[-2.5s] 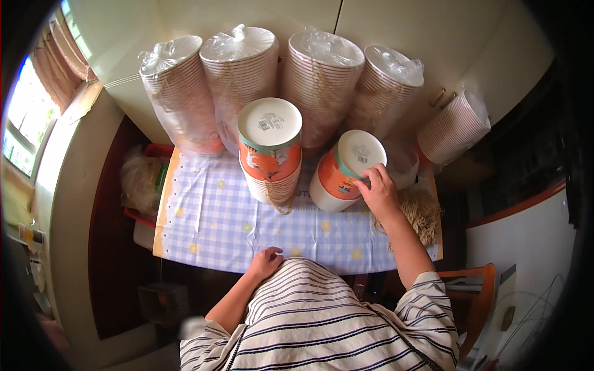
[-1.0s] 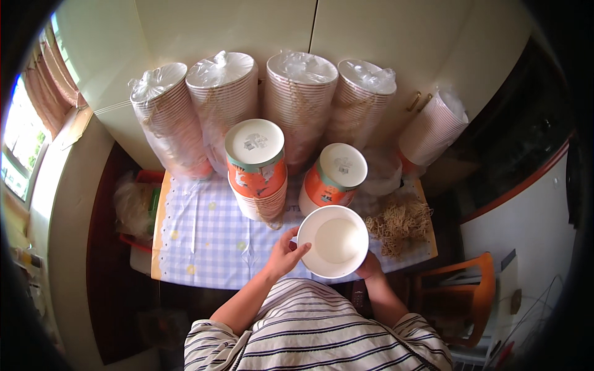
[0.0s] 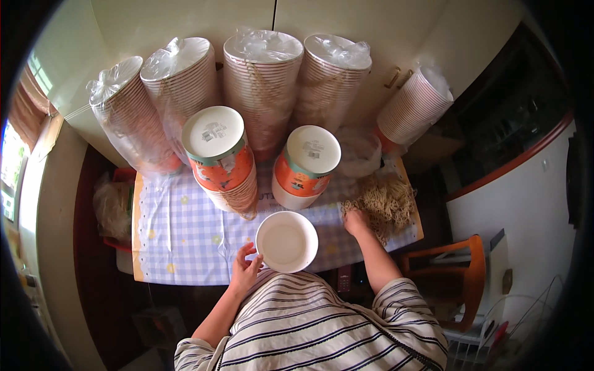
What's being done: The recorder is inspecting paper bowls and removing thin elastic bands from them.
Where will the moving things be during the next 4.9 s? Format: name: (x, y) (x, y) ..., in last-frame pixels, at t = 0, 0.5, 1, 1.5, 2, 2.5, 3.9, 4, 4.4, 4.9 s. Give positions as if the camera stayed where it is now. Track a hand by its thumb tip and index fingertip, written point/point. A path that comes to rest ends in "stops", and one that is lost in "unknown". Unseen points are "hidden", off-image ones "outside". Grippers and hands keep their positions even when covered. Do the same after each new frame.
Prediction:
thin tan string: hidden hidden (342, 220) (329, 226) (335, 224) (327, 221) (291, 261) (291, 261) (290, 263) (285, 267)
left hand: (262, 255)/(253, 244) (261, 258)/(257, 250) (261, 255)/(262, 251) (324, 228)/(327, 231) (331, 223)/(334, 228) (324, 220)/(326, 224) (287, 261)/(293, 265) (286, 260)/(293, 264) (282, 262)/(289, 265) (282, 268)/(284, 269)
right hand: (346, 219)/(347, 219) (339, 216)/(343, 215) (341, 222)/(341, 222) (331, 231)/(333, 231) (341, 231)/(341, 226) (341, 223)/(336, 217) (297, 263)/(292, 259) (297, 263)/(294, 260) (295, 264)/(295, 261) (291, 268)/(291, 265)

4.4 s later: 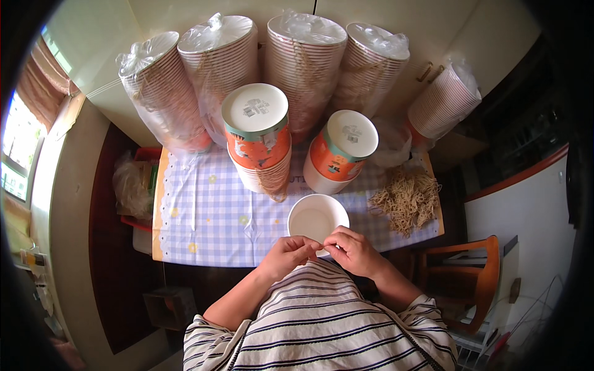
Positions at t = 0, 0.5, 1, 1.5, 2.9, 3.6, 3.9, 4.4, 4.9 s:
thin tan string: (323, 246) (317, 250) (318, 250) (317, 257) (321, 261) (304, 209) (303, 208) (301, 207) (300, 205)
left hand: (314, 244)/(321, 248) (313, 251)/(315, 253) (314, 253)/(314, 251) (312, 259)/(312, 257) (313, 267)/(316, 262) (295, 212)/(292, 200) (294, 217)/(292, 207) (289, 209)/(292, 205) (290, 206)/(291, 202)
right hand: (329, 247)/(328, 244) (323, 251)/(324, 248) (323, 251)/(325, 247) (323, 259)/(322, 255) (328, 264)/(326, 260) (312, 210)/(312, 210) (305, 207)/(306, 208) stops

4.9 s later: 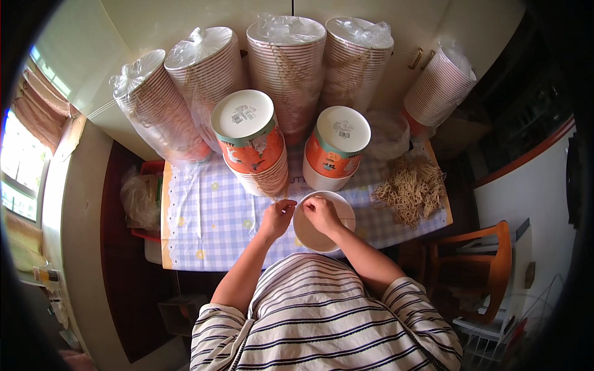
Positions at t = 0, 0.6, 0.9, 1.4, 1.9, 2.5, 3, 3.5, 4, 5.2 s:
orange paper bowl with white interior: (323, 223) (323, 223) (323, 223) (323, 223) (295, 209) stops
thin tan string: (301, 205) (300, 205) (301, 205) (305, 213) (298, 251) (304, 244) (303, 243) stops
left hand: (291, 207)/(293, 203) (292, 207)/(297, 201) (294, 208)/(298, 204) (285, 213)/(288, 216) (275, 238)/(279, 242) (294, 247)/(298, 247) (296, 245)/(299, 245) (302, 250)/(302, 248) (300, 249)/(300, 247) (296, 247)/(298, 233)
right hand: (304, 206)/(305, 206) (303, 206)/(304, 205) (303, 206)/(304, 206) (314, 216)/(311, 216) (297, 263)/(295, 255) (309, 245)/(305, 245) (306, 248)/(307, 243) stops

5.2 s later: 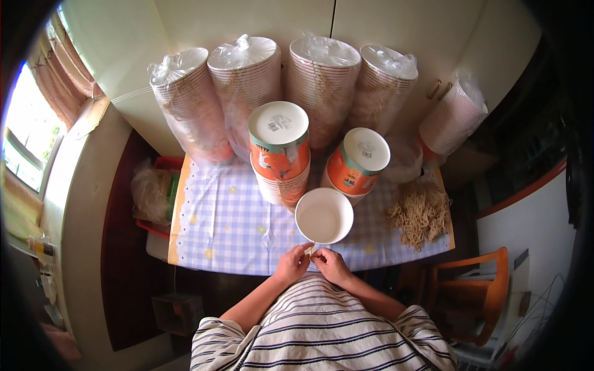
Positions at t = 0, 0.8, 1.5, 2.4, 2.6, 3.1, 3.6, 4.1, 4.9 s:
left hand: (307, 256)/(311, 243) (312, 255)/(311, 251) (306, 249)/(305, 251) (305, 250)/(304, 256) (305, 250)/(305, 254) (305, 252)/(304, 249) (307, 257)/(304, 251) (305, 253)/(306, 249) (301, 251)/(301, 249)
right hand: (312, 257)/(314, 256) (318, 252)/(320, 250) (314, 249)/(315, 247) stops

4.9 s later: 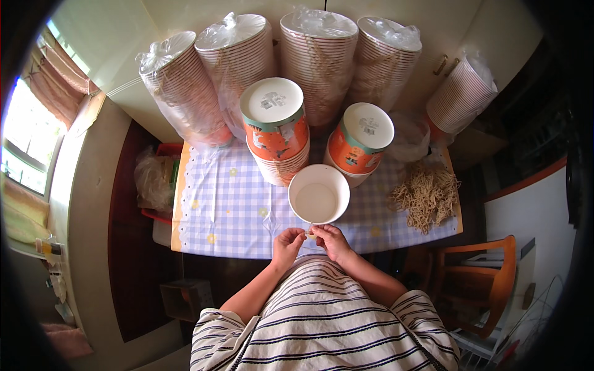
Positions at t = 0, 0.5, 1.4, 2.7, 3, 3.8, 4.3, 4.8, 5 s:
left hand: (303, 234)/(304, 232) (308, 232)/(308, 231) (301, 236)/(304, 234) (305, 234)/(304, 233) (302, 234)/(303, 234) (302, 235)/(304, 238) (303, 240)/(305, 242) (304, 244)/(304, 246) (306, 246)/(305, 248)
right hand: (314, 228)/(312, 229) (315, 227)/(312, 229) (311, 230)/(308, 232) (309, 231)/(306, 232) (310, 230)/(307, 232) (312, 228)/(309, 230) (316, 228)/(313, 229) (306, 240)/(304, 239) (308, 235)/(306, 235)

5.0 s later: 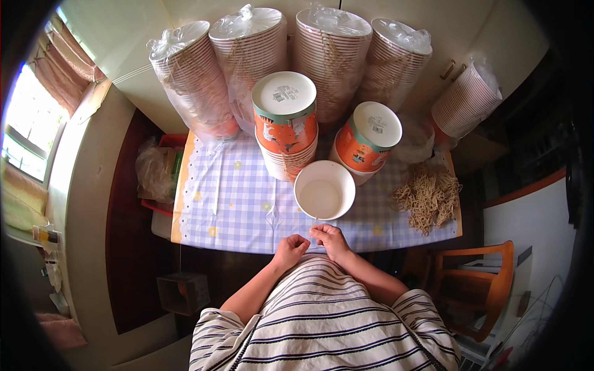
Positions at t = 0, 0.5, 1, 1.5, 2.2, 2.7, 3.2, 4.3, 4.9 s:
orange paper bowl with white interior: (324, 191) (324, 191) (323, 187) (321, 188) (329, 229) stops
thin tan string: (314, 230) (316, 225) (318, 221) (326, 218) (325, 227) (335, 219) stops
left hand: (308, 242)/(306, 245) (308, 251)/(304, 251) (308, 247)/(306, 243) (319, 222)/(323, 217) (309, 239)/(306, 215) (312, 232)/(311, 225) (316, 231)/(315, 224) (315, 232)/(314, 223) (315, 231)/(311, 216)
right hand: (311, 231)/(309, 231) (316, 221)/(314, 222) (319, 217)/(317, 219) (328, 220)/(328, 219) (332, 228)/(333, 226) (331, 233)/(334, 231) (334, 233)/(336, 232) (334, 234)/(337, 233) (334, 229)/(336, 228)

